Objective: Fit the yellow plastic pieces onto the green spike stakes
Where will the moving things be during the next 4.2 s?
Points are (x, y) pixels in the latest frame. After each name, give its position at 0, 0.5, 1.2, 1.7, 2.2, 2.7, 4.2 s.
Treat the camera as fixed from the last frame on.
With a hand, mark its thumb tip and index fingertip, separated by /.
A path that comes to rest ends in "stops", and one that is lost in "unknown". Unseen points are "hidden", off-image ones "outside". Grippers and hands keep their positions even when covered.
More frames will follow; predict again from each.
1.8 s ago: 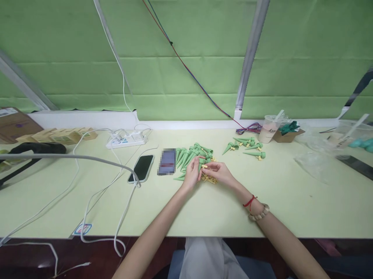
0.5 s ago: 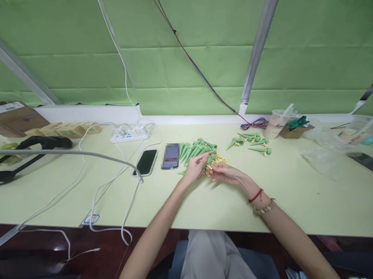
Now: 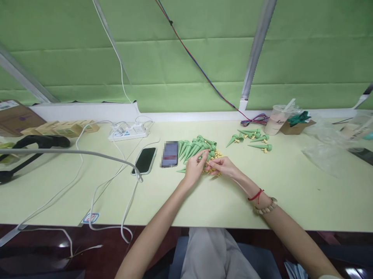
left hand: (208, 153)/(211, 151) (203, 148)/(210, 150) (205, 148)/(212, 152) (204, 148)/(212, 150) (205, 148)/(213, 151) (210, 155)/(211, 147) (210, 154)/(210, 161)
right hand: (208, 163)/(205, 166) (207, 159)/(204, 163) (207, 161)/(211, 161) (209, 157)/(207, 165) (210, 157)/(209, 165) (212, 157)/(213, 162) (209, 164)/(215, 171)

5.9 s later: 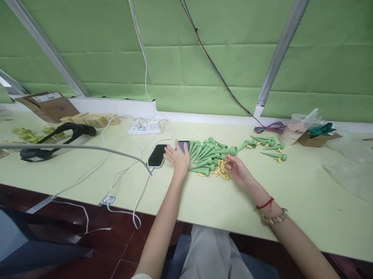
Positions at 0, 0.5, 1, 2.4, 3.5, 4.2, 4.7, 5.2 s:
left hand: (185, 144)/(176, 141) (220, 158)/(224, 148) (218, 156)/(224, 155) (215, 153)/(219, 154) (221, 157)/(222, 164) (220, 157)/(220, 164) (217, 154)/(219, 158) (219, 159)/(221, 157)
right hand: (227, 155)/(227, 157) (230, 154)/(230, 155) (229, 157)/(227, 162) (229, 153)/(221, 157) (226, 157)/(230, 161) (228, 155)/(233, 159) (229, 152)/(222, 157) (225, 160)/(232, 164)

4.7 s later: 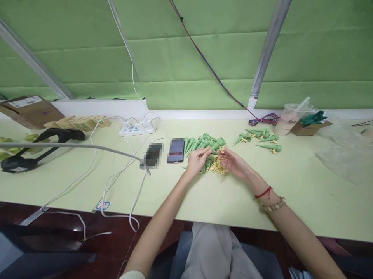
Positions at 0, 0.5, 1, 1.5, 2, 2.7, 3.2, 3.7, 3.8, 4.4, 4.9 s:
green spike stake: (216, 145) (220, 150) (223, 148) (222, 152) (219, 147) (222, 151) (218, 147) (219, 148) (218, 148) (218, 146) (216, 145)
small yellow plastic valve piece: (221, 150) (224, 154) (227, 153) (224, 157) (222, 152) (223, 159) (221, 153) (221, 156) (221, 155) (223, 151) (221, 149)
right hand: (223, 147)/(217, 153) (221, 156)/(227, 159) (226, 151)/(221, 158) (220, 158)/(218, 160) (227, 145)/(217, 154) (222, 158)/(224, 159) (220, 152)/(217, 153) (221, 154)/(217, 158) (220, 154)/(218, 158) (223, 147)/(215, 152) (220, 151)/(215, 152)

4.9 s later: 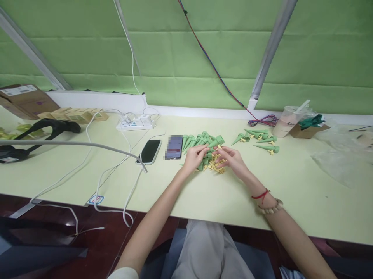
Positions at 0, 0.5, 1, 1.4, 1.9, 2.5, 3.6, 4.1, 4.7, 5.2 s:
right hand: (218, 150)/(213, 151) (216, 154)/(219, 157) (222, 145)/(214, 150) (216, 154)/(220, 156) (220, 148)/(219, 150) (218, 150)/(224, 154) (220, 147)/(217, 151) (216, 151)/(218, 152) (218, 151)/(214, 153) (220, 148)/(219, 151)

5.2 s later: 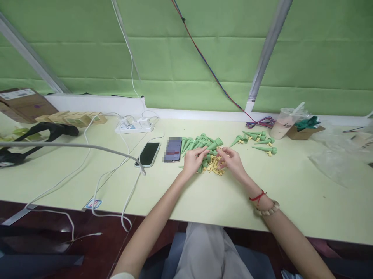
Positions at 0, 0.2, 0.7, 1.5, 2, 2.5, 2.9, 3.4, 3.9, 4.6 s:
green spike stake: (213, 145) (213, 145) (214, 147) (212, 144) (215, 146) (212, 144) (213, 145) (212, 144) (213, 150) (187, 130)
small yellow plastic valve piece: (219, 149) (219, 150) (218, 150) (218, 149) (220, 152) (216, 149) (218, 150) (219, 149) (220, 154) (228, 148)
left hand: (209, 151)/(211, 151) (208, 150)/(210, 150) (210, 151)/(212, 153) (208, 150)/(210, 151) (209, 151)/(211, 150) (207, 149)/(209, 154) (208, 150)/(209, 155) (207, 149)/(208, 153) (208, 152)/(208, 152) (185, 139)/(189, 141)
right hand: (218, 150)/(218, 153) (221, 147)/(212, 151) (218, 150)/(214, 152) (220, 147)/(218, 151) (216, 152)/(221, 155) (217, 150)/(214, 153) (216, 152)/(216, 153) (220, 147)/(217, 151) (214, 153)/(218, 155) (225, 147)/(226, 150)

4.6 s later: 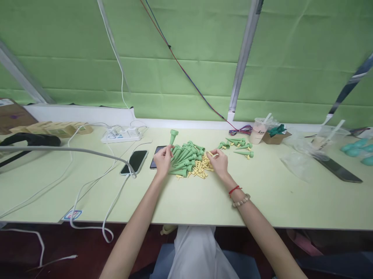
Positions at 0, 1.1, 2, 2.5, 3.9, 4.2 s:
green spike stake: (173, 139) (185, 154) hidden hidden hidden hidden
green spike stake with yellow valve: (245, 153) (245, 153) (245, 153) (242, 151) hidden (230, 141)
left hand: (170, 147)/(175, 149) (183, 157)/(183, 156) (183, 156)/(182, 154) (185, 157)/(182, 159) (186, 155)/(183, 151) (199, 164)/(197, 153)
right hand: (208, 153)/(209, 156) (220, 153)/(223, 147) (243, 156)/(244, 151) (242, 154)/(242, 151) unknown

